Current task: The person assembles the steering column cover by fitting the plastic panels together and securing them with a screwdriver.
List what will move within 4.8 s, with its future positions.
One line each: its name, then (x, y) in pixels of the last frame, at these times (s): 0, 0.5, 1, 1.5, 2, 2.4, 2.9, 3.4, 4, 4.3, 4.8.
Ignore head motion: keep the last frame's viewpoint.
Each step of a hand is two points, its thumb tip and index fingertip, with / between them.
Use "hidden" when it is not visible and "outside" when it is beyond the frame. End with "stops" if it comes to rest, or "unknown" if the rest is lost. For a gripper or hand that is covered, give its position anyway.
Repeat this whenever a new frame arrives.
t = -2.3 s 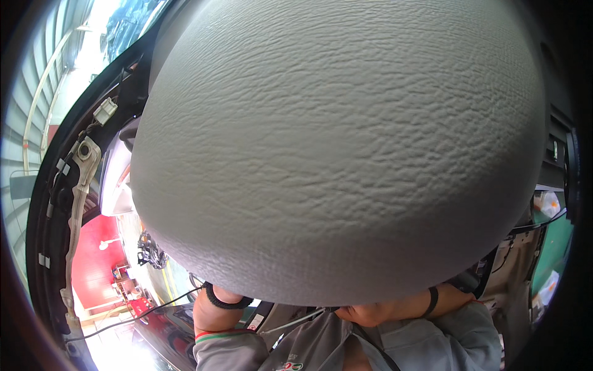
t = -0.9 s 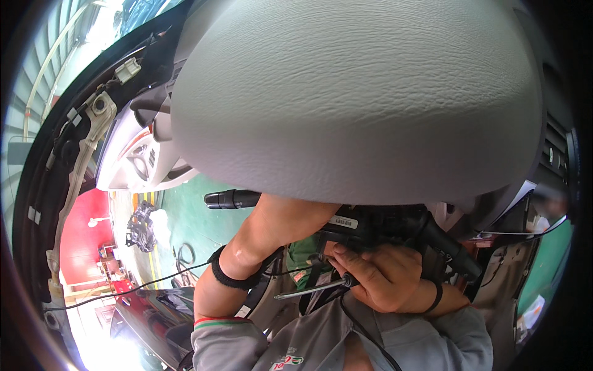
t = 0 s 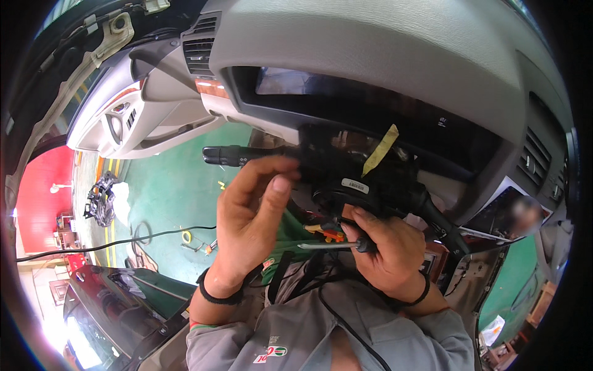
black-handled screwdriver: (348, 245) (344, 237) (400, 195) (375, 136) (382, 132) (387, 130) (394, 126) (375, 124) (387, 119) (353, 130) (362, 116)
left hand: (287, 180)/(291, 165) (314, 236)/(307, 207) (320, 235)/(316, 213) (294, 247)/(292, 225) (280, 228)/(277, 219) (272, 229)/(271, 225) (287, 226)/(285, 222) (306, 226)/(303, 222) (316, 229)/(313, 225) (320, 230)/(317, 226) (322, 230)/(318, 226)
right hand: (348, 227)/(357, 207) (343, 223)/(351, 203) (400, 200)/(406, 178) (380, 151)/(390, 129) (383, 154)/(404, 141) (382, 145)/(401, 138) (375, 150)/(390, 138) (373, 151)/(387, 143) (389, 150)/(387, 140) (376, 161)/(364, 153) (374, 159)/(364, 157)

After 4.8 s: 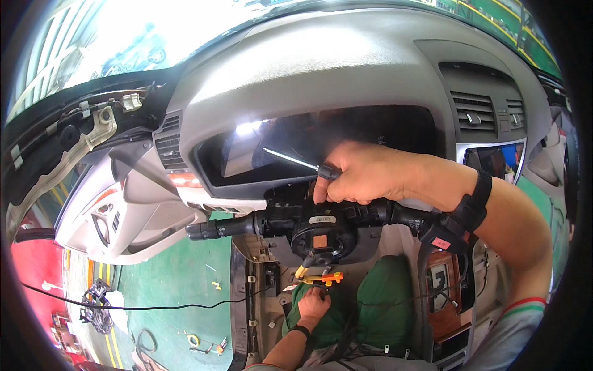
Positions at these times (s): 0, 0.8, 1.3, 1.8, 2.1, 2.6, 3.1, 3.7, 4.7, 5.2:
black-handled screwdriver: (309, 166) (358, 174) (358, 295) (336, 308) (379, 299) (381, 300) (389, 298) stops
strip of yellow tape: hidden hidden (331, 318) (292, 328) (233, 302) hidden hidden hidden hidden hidden
round black clock spring with yellow wires: (324, 238) (324, 238) (324, 238) (324, 238) (324, 238) (324, 238) (324, 234) (324, 233) (324, 226) (323, 224)
left hand: (326, 296)/(321, 294) (325, 296)/(322, 289) (320, 320)/(315, 300) (277, 322)/(275, 319) (224, 325)/(210, 312) (294, 283)/(275, 267) (307, 243)/(300, 227) (307, 244)/(300, 232) (303, 244)/(290, 236) (302, 245)/(290, 236)
right hand: (332, 197)/(325, 201) (357, 225)/(352, 219) (345, 311)/(330, 305) (330, 323)/(315, 315) (359, 310)/(359, 308) (361, 305)/(365, 311) (371, 302)/(373, 309) stops

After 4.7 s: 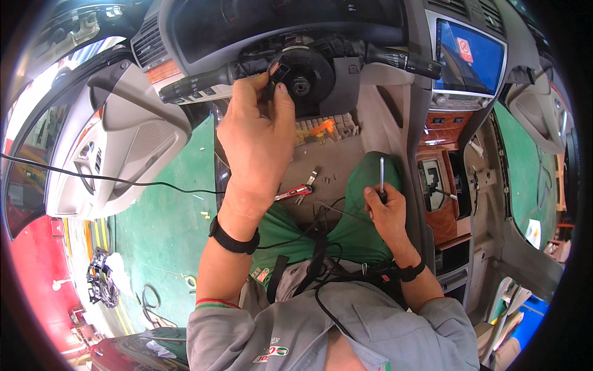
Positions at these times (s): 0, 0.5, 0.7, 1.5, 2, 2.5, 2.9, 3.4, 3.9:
black-handled screwdriver: (382, 185) (382, 184) (381, 184) (380, 185) (383, 184) (376, 179) (375, 178) (374, 171) (388, 141)
left hand: (281, 89)/(267, 83) (280, 90)/(267, 83) (280, 81)/(269, 73) (319, 88)/(326, 64) (314, 72)/(295, 65) (289, 79)/(267, 87) (287, 81)/(271, 81) (291, 91)/(281, 74) (236, 137)/(225, 122)
right hand: (365, 190)/(367, 198) (365, 189)/(367, 198) (365, 189)/(367, 198) (363, 190)/(365, 199) (367, 189)/(367, 198) (361, 185)/(363, 193) (360, 183)/(363, 192) (360, 174)/(363, 184) (372, 149)/(369, 153)

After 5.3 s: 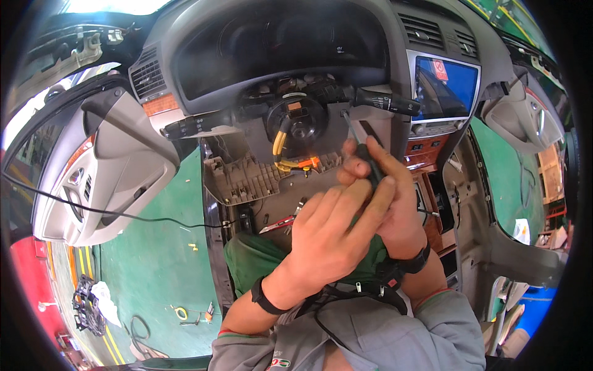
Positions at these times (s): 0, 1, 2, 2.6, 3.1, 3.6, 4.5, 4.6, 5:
black-handled screwdriver: (363, 151) (385, 138) (379, 130) (382, 133) (370, 136) (372, 139) (375, 132) stops
left hand: (373, 212)/(383, 184) (354, 155)/(371, 151) (357, 106)/(377, 116) (355, 107)/(373, 116) (368, 140)/(355, 125) (355, 123)/(354, 113) stops
right hand: (374, 139)/(347, 147) (382, 127)/(373, 136) (388, 160)/(388, 136) (385, 162)/(389, 135) (378, 157)/(383, 136) (380, 153)/(390, 132) (387, 145)/(391, 125) (383, 146)/(386, 126) (391, 148)/(387, 126)

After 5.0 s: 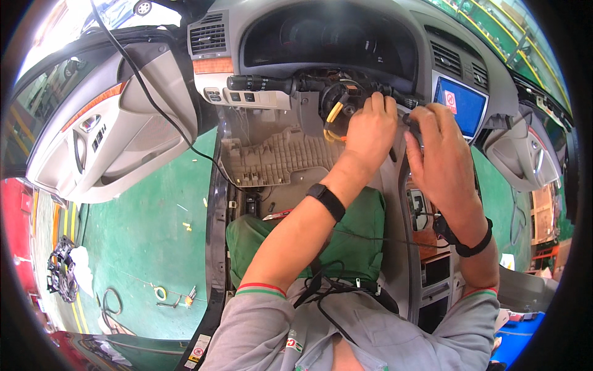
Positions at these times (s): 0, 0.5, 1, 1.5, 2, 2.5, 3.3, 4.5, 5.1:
black-handled screwdriver: (409, 121) (412, 124) (451, 156) (450, 183) (418, 185) (336, 131) (332, 128) (341, 123) (341, 107)
left hand: (382, 119)/(384, 110) (382, 117)/(383, 111) (378, 111)/(377, 108) (377, 116)/(373, 111) (371, 169)/(375, 161) (313, 121)/(328, 132) (320, 113)/(332, 124) (329, 107)/(333, 127) (325, 106)/(333, 124)
right hand: (419, 134)/(419, 116) (426, 142)/(424, 135) (462, 161)/(472, 159) (469, 180)/(476, 185) (420, 208)/(449, 196) (336, 148)/(349, 138) (324, 138)/(340, 125) (363, 122)/(340, 141) (350, 102)/(339, 130)

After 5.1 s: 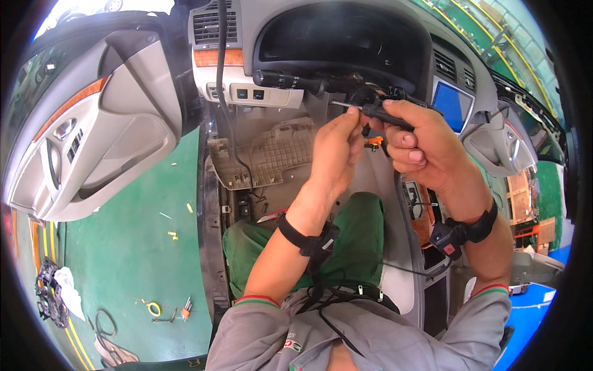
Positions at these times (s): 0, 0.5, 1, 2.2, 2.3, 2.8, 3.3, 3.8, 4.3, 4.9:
black-handled screwdriver: (372, 111) (362, 129) (363, 126) (355, 123) (356, 121) (356, 119) hidden hidden hidden (361, 122)
left hand: (350, 108)/(359, 127) (347, 112)/(362, 124) (350, 108)/(365, 114) (330, 113)/(322, 99) (330, 111)/(324, 91) (327, 109)/(323, 92) (324, 108)/(322, 93) (322, 112)/(314, 115) (323, 113)/(317, 106) (321, 109)/(319, 101)
right hand: (387, 108)/(377, 135) (371, 153)/(384, 153) (377, 150)/(378, 132) (361, 139)/(369, 126) (361, 141)/(369, 129) (368, 137)/(375, 131) (352, 155)/(359, 133) (352, 144)/(358, 128) (356, 148)/(362, 133) (372, 148)/(377, 136)

